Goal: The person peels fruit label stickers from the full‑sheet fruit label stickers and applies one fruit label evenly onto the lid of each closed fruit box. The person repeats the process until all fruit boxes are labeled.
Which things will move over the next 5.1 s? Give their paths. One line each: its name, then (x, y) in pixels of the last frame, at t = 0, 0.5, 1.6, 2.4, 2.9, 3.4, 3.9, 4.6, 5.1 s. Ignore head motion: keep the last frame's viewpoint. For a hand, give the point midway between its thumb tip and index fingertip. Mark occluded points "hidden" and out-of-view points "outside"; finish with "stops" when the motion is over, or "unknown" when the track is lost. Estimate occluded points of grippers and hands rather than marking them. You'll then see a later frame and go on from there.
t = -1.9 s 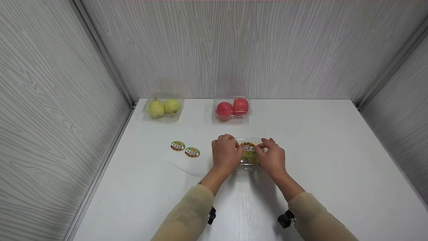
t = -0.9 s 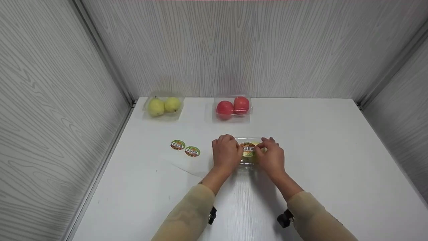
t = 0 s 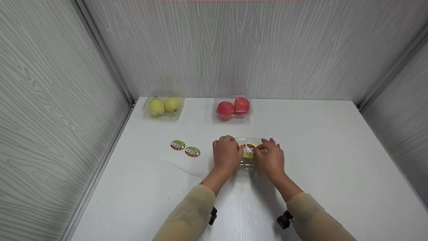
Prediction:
left hand: (236, 144) (236, 144) (236, 144) (235, 142) (232, 136) stops

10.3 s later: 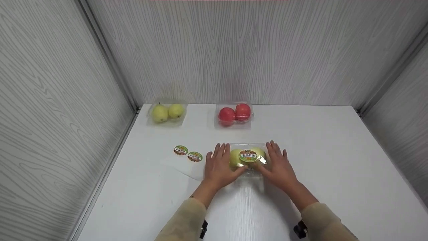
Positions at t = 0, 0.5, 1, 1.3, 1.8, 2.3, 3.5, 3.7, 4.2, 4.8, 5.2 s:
oval fruit label sticker: (248, 156) (248, 156) (248, 156) (249, 155) (257, 151) (268, 146) (280, 132) (280, 128) (282, 122) (281, 115) (282, 112)
clear box of yellow pears: (248, 160) (248, 160) (247, 160) (249, 160) (257, 155) (267, 150) (279, 136) (279, 133) (280, 126) (280, 120) (280, 116)
left hand: (234, 152) (233, 162) (235, 167) (236, 167) (245, 163) (254, 157) (267, 141) (268, 139) (270, 131) (270, 125) (270, 122)
right hand: (258, 151) (260, 162) (262, 165) (264, 164) (273, 158) (284, 153) (294, 140) (294, 136) (295, 129) (294, 121) (294, 118)

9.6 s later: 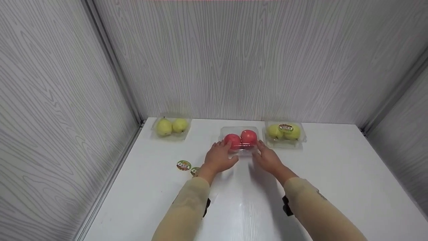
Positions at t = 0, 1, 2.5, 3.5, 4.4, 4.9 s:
clear box of red apples: (240, 141) (246, 151) (252, 162) (256, 168) stops
left hand: (231, 145) (237, 160) (243, 174) (246, 182) (242, 178) (222, 162)
right hand: (253, 143) (260, 156) (267, 170) (271, 177) (272, 175) (256, 168)

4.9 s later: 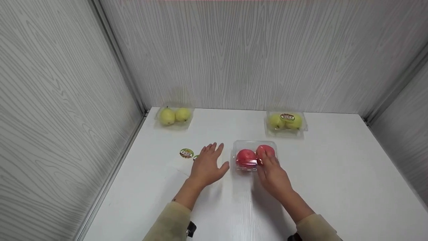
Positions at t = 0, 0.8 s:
left hand: (223, 150) (184, 141)
right hand: (256, 156) (207, 173)

